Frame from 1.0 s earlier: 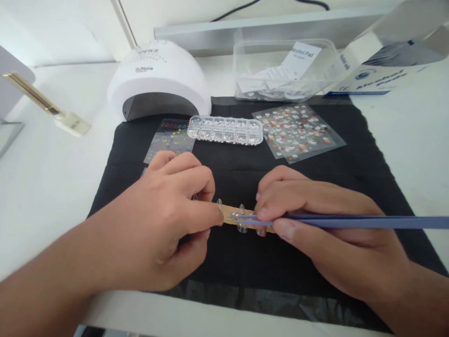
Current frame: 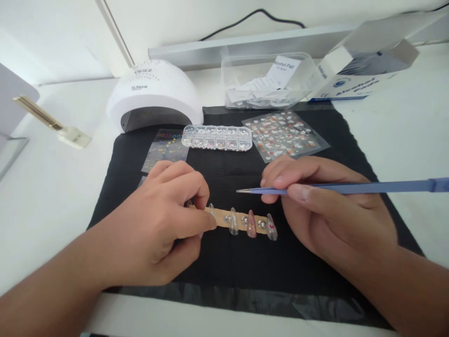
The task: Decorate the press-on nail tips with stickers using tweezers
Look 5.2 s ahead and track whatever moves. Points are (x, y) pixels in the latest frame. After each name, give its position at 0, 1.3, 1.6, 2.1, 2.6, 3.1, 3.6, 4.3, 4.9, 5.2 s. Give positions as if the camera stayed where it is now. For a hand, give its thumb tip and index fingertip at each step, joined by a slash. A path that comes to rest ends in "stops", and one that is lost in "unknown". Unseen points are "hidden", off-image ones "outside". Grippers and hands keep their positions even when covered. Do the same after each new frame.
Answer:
blue tweezers: (347, 188) (385, 187) (388, 189) hidden hidden hidden hidden hidden hidden hidden
clear sticker sheet with colorful doodles: (166, 149) (166, 149) (177, 144) hidden hidden hidden hidden hidden hidden hidden
left hand: (196, 219)/(203, 240) (170, 153)/(151, 129) (185, 166)/(172, 131) (222, 178)/(178, 159) (262, 228)/(219, 236) unknown
right hand: (285, 180)/(278, 186) (294, 178)/(287, 183) (296, 177)/(290, 185) unknown

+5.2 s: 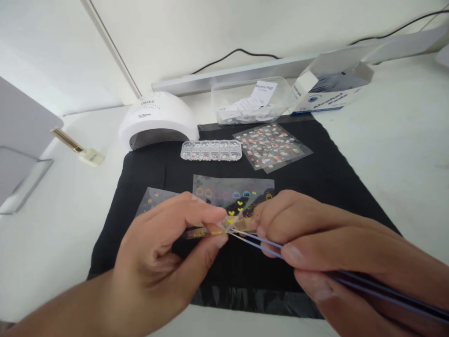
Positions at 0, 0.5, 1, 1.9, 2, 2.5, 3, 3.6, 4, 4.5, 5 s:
blue tweezers: (340, 276) hidden hidden (353, 284) (355, 284) hidden hidden hidden (385, 236) (335, 239) (325, 235)
clear sticker sheet with colorful doodles: (232, 203) (232, 205) (233, 205) (234, 205) (233, 205) (228, 204) (212, 200) (171, 169) stops
left hand: (216, 232)/(229, 221) (217, 237)/(230, 236) (216, 239)/(232, 238) (213, 237)/(229, 233) (214, 237)/(230, 232) (210, 233)/(225, 228) (203, 212)/(204, 198) (164, 163)/(154, 147) (222, 231)/(225, 206) (220, 245)/(241, 251) (211, 253)/(240, 256)

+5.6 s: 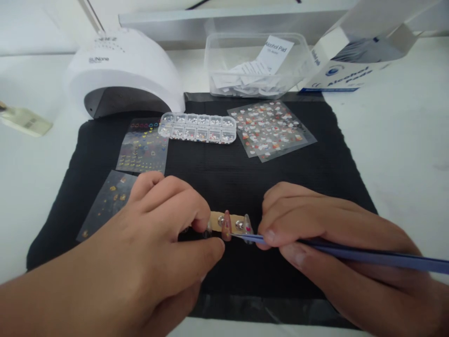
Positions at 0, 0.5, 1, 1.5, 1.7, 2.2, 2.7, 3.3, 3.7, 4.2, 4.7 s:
blue tweezers: (347, 254) (350, 254) (354, 255) (360, 256) (360, 255) hidden hidden (419, 216) (412, 210) hidden hidden
clear sticker sheet with colorful doodles: (143, 146) (143, 146) (143, 146) (143, 146) (143, 146) (143, 146) (143, 146) (143, 146) (144, 135) (147, 130) hidden
left hand: (195, 250)/(218, 258) (195, 248)/(211, 262) (197, 247)/(223, 256) (196, 247)/(222, 254) (196, 248)/(219, 256) (192, 235)/(225, 230) (201, 246)/(235, 244) (133, 142)/(132, 120) (165, 154)/(138, 116) (153, 135)/(145, 104) unknown
right hand: (276, 232)/(262, 247) (275, 233)/(266, 250) (275, 234)/(270, 255) (279, 232)/(267, 249) (276, 234)/(268, 253) (322, 205)/(309, 218) (328, 212)/(301, 215) (319, 196)/(306, 211) (321, 192)/(307, 200) (346, 198)/(323, 204) unknown

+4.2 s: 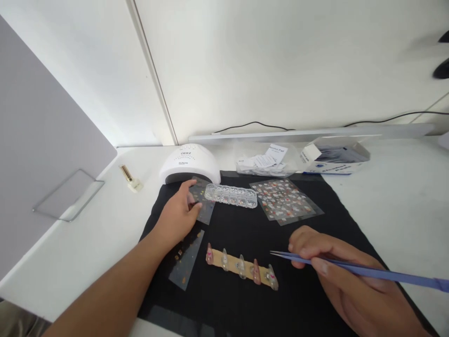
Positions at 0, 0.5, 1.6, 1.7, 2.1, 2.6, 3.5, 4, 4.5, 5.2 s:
blue tweezers: (365, 271) hidden (336, 331) (333, 331) (328, 327) (336, 331) outside outside outside (331, 315)
clear sticker sheet with colorful doodles: (202, 202) (218, 228) (249, 263) (249, 263) (249, 265) (249, 264) (246, 272) (245, 276) (237, 262) (246, 257)
left hand: (200, 202)/(196, 181) (212, 237)/(204, 232) (231, 279)/(236, 248) (231, 279)/(236, 248) (233, 282)/(236, 244) (229, 280)/(235, 247) (231, 274)/(238, 251) (227, 265)/(228, 247) (221, 256)/(221, 225) (231, 280)/(233, 245)

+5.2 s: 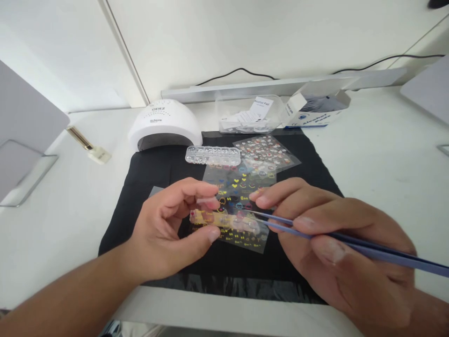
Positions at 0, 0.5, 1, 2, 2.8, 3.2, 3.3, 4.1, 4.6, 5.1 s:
blue tweezers: (347, 242) (340, 244) (341, 240) hidden hidden (366, 252) (362, 252) (347, 246) (343, 243) (353, 246)
clear sticker sheet with colorful doodles: (237, 203) (235, 196) (239, 194) (236, 192) (235, 190) (232, 181) (229, 181) (223, 187) (217, 184) (220, 181)
left hand: (220, 230)/(221, 194) (224, 239)/(223, 184) (220, 231)/(225, 210) (213, 223)/(218, 199) (213, 220)/(221, 202) (213, 218)/(237, 209) (216, 219)/(236, 208) (224, 225)/(226, 199) (221, 218)/(221, 195) (223, 217)/(228, 198)
right hand: (315, 242)/(298, 232) (310, 246)/(290, 245) (310, 238)/(290, 231) (337, 250)/(311, 243) (338, 250)/(312, 244) (311, 247)/(288, 241) (310, 247)/(286, 244) (317, 246)/(291, 240) (313, 245)/(291, 239) (312, 247)/(293, 242)

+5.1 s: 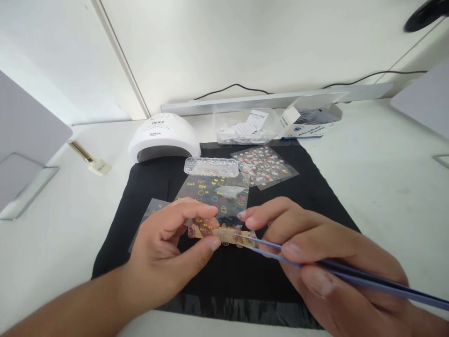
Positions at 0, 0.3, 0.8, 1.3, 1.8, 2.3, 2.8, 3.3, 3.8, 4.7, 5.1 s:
blue tweezers: (340, 271) (338, 268) (341, 269) (341, 268) (340, 278) (335, 280) (330, 262) (324, 227) (321, 226) (293, 221) (318, 245)
clear sticker sheet with colorful doodles: (214, 197) (214, 196) (223, 201) (227, 199) (233, 200) (231, 204) (202, 179) (187, 176) (191, 179) stops
clear sticker sheet with gold designs: (149, 215) (149, 215) (149, 215) (149, 215) (149, 215) (149, 215) (149, 215) (149, 215) (149, 215) (150, 231) (145, 240)
left hand: (218, 233)/(222, 215) (217, 235)/(224, 216) (212, 235)/(217, 202) (209, 240)/(215, 204) (217, 248)/(228, 214) (222, 252)/(236, 225) (185, 203)/(188, 188) (179, 183)/(184, 180) (167, 181)/(172, 176) (163, 228)/(166, 215) (165, 213)/(167, 206)
right hand: (303, 269)/(282, 265) (302, 268)/(282, 263) (299, 265)/(279, 261) (308, 268)/(286, 262) (305, 277)/(278, 271) (304, 275)/(282, 273) (301, 259)/(282, 254) (281, 210)/(275, 208) (272, 207)/(270, 206) (268, 212)/(264, 209) (285, 239)/(273, 237)

